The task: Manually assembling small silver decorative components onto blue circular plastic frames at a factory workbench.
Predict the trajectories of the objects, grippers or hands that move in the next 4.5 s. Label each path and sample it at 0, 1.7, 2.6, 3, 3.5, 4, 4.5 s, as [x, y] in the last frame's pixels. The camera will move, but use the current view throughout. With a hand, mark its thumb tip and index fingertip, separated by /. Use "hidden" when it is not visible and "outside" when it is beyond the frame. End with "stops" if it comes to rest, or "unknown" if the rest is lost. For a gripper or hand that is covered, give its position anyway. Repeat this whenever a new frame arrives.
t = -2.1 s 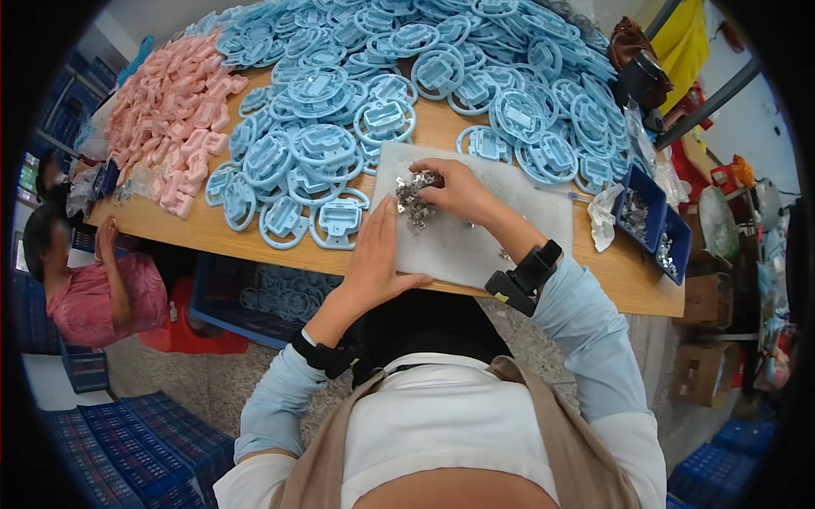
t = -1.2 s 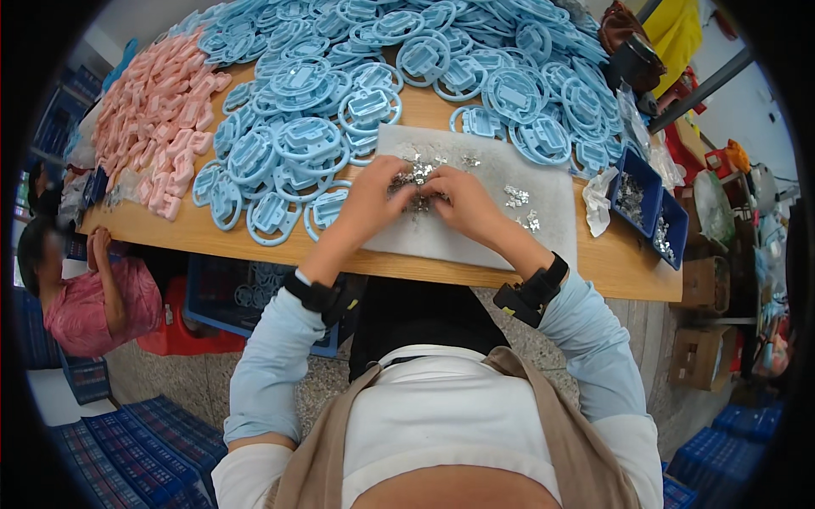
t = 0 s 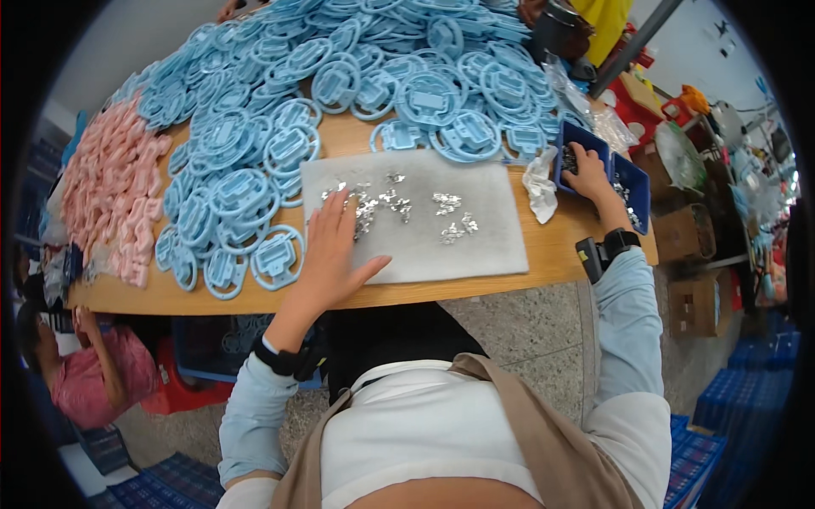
bunch of small silver parts: [570, 162] [409, 189] [393, 209] [395, 205] [406, 202] [390, 196] [400, 207]
left hand: [380, 256]/[354, 197] [387, 251]/[357, 187] [357, 198]/[353, 168] [401, 269]/[412, 235] [423, 241]/[427, 197] [436, 271]/[437, 216] [450, 283]/[462, 240]
right hand: [565, 174]/[572, 144] [407, 195]/[402, 181] [412, 205]/[404, 196] [435, 190]/[428, 183] [461, 240]/[452, 227] [464, 245]/[455, 228] [576, 207]/[573, 197]

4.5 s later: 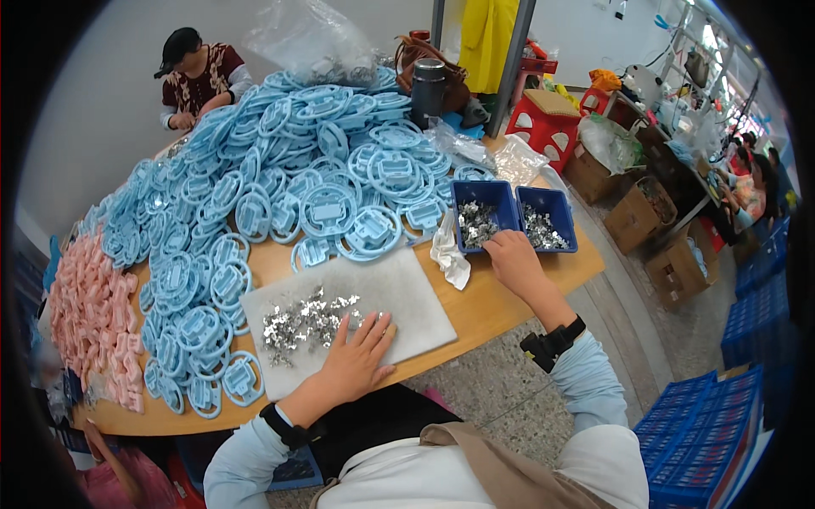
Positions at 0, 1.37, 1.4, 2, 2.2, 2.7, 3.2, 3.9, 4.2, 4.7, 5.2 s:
clear plastic bag of silver parts: [458, 144] [446, 113] [445, 118] [288, 280] [257, 313] [247, 381] [253, 379] [290, 381] [354, 397] [408, 390] [394, 378]
left hand: [392, 369]/[390, 330] [272, 357]/[249, 316] [284, 341]/[260, 294] [296, 321]/[295, 294] [287, 342]/[277, 315] [246, 375]/[249, 353] [221, 381]/[239, 351] [278, 395]/[288, 364] [355, 410]/[365, 376] [409, 393]/[415, 354] [399, 381]/[405, 360]
right hand: [493, 258]/[488, 250] [479, 75]/[462, 79] [475, 77]/[456, 82] [281, 208]/[278, 176] [234, 279]/[229, 254] [217, 356]/[220, 360] [214, 346]/[232, 343] [268, 362]/[270, 357] [345, 390]/[343, 374] [402, 375]/[398, 366] [388, 352]/[383, 350]

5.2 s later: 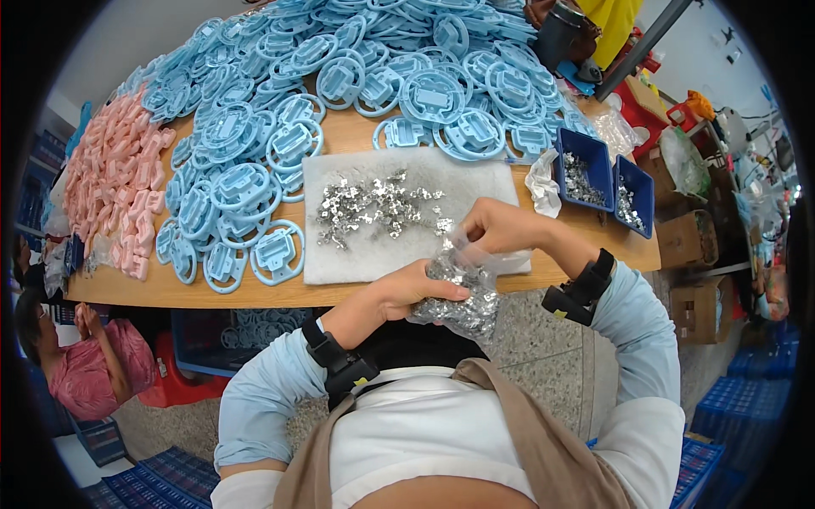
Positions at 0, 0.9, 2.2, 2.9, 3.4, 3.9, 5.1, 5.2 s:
clear plastic bag of silver parts: [461, 293] [445, 289] [443, 288] [444, 283] [442, 276] [450, 267] [465, 282] [465, 284]
left hand: [467, 297]/[472, 277] [447, 290]/[454, 268] [445, 286]/[450, 262] [443, 287]/[447, 249] [436, 277]/[444, 248] [439, 253]/[453, 241] [449, 254]/[471, 266] [452, 260]/[469, 267]
right hand: [465, 262]/[458, 259] [466, 238]/[457, 231] [461, 253]/[451, 244] [469, 232]/[457, 227] [485, 206]/[487, 213] [488, 206]/[487, 222] [498, 214]/[492, 233] [498, 214]/[487, 229]

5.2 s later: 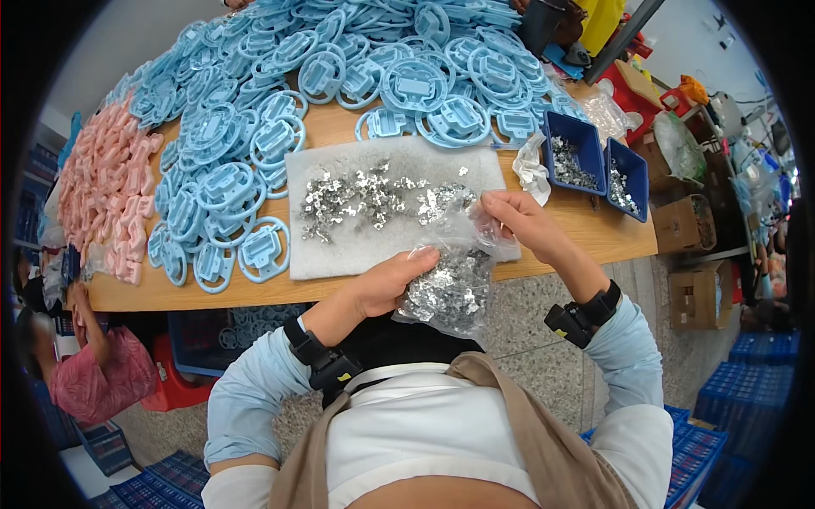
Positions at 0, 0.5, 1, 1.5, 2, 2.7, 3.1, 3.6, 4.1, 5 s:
clear plastic bag of silver parts: [452, 274] [435, 258] [431, 227] [477, 158] [602, 68] [565, 67] stops
small screwdriver: hidden hidden hidden hidden hidden hidden [505, 148] [505, 148] [505, 148] [490, 157]
crumpled white cloth: [531, 168] [531, 168] [531, 168] [531, 168] [531, 168] [531, 168] [531, 168] [531, 168] [527, 151] [538, 184]
left hand: [437, 250]/[457, 256] [429, 243]/[444, 237] [420, 230]/[432, 217] [448, 169]/[446, 148] [229, 238]/[244, 225] [216, 264]/[234, 255] [198, 260]/[212, 248] [218, 263]/[229, 253] [239, 246]/[235, 239] [247, 269]/[233, 263]
right hand: [482, 200]/[473, 216] [464, 205]/[454, 197] [451, 196]/[447, 159] [509, 94]/[504, 90] [614, 37]/[614, 39] [583, 55]/[584, 54] [650, 174]/[660, 169] [635, 168]/[645, 159] [525, 198]/[521, 186] [508, 158]/[504, 155]

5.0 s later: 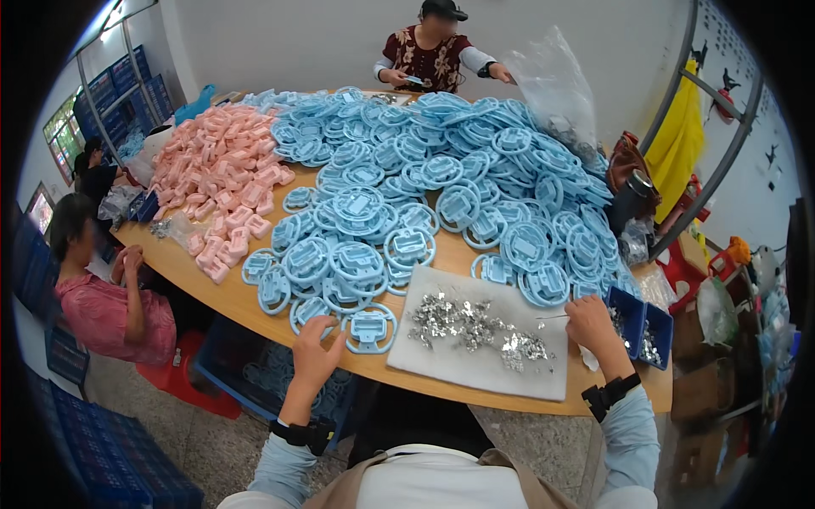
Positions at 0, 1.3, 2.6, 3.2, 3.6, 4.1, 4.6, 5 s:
blue circular plastic frame: [369, 328] [369, 322] [328, 306] [384, 321] [438, 347] [418, 412] [369, 393] [375, 395]
small screwdriver: [562, 317] [558, 373] [561, 373] [573, 373] [478, 347] [436, 377] [442, 343] [471, 329]
left hand: [345, 335]/[334, 324] [370, 336]/[365, 307] [337, 296]/[333, 279] [387, 328]/[368, 293] [439, 360]/[429, 320] [418, 403]/[430, 384] [356, 375]/[364, 366] [363, 376]/[371, 368]
right hand: [574, 320]/[572, 317] [556, 376]/[557, 368] [557, 373]/[558, 372] [565, 367]/[563, 368] [481, 353]/[475, 348] [435, 394]/[429, 392] [437, 346]/[442, 342] [468, 340]/[473, 336]

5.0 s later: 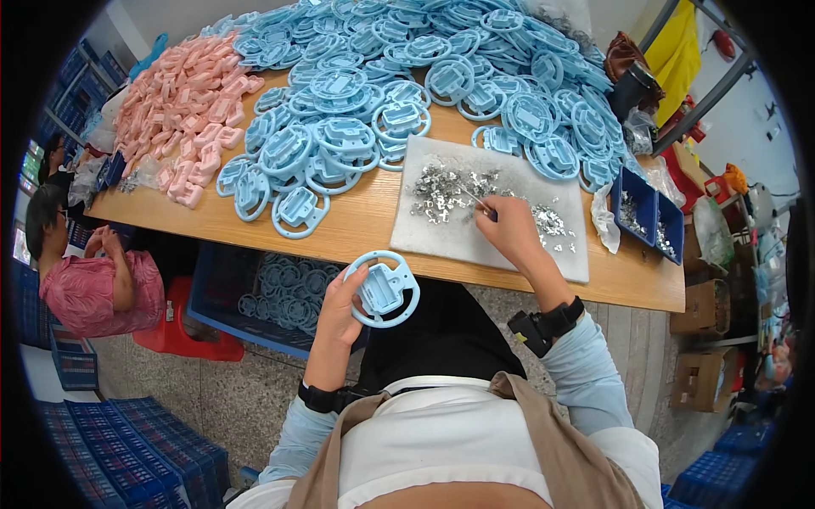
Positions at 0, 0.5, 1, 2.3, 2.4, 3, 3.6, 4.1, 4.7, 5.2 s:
blue circular plastic frame: [381, 289] [384, 289] [395, 279] [449, 252] [449, 253] [451, 270] [437, 271] [426, 264] stops
small screwdriver: [481, 204] [471, 208] [470, 240] [508, 219] [503, 218] [463, 245] [465, 247] [442, 253] [435, 256] [434, 259]
left hand: [365, 269]/[372, 259] [368, 266]/[376, 258] [377, 255]/[387, 249] [436, 225]/[444, 224] [437, 225]/[445, 224] [440, 235]/[448, 237] [436, 242]/[437, 243] [422, 253]/[421, 246] stops
right hand: [479, 215]/[483, 212] [469, 211]/[469, 205] [472, 247]/[473, 239] [489, 225]/[487, 210] [485, 226]/[482, 210] [468, 251]/[457, 240] [455, 254]/[453, 245] [462, 268]/[449, 243] [462, 284]/[446, 257] [455, 285]/[443, 257]

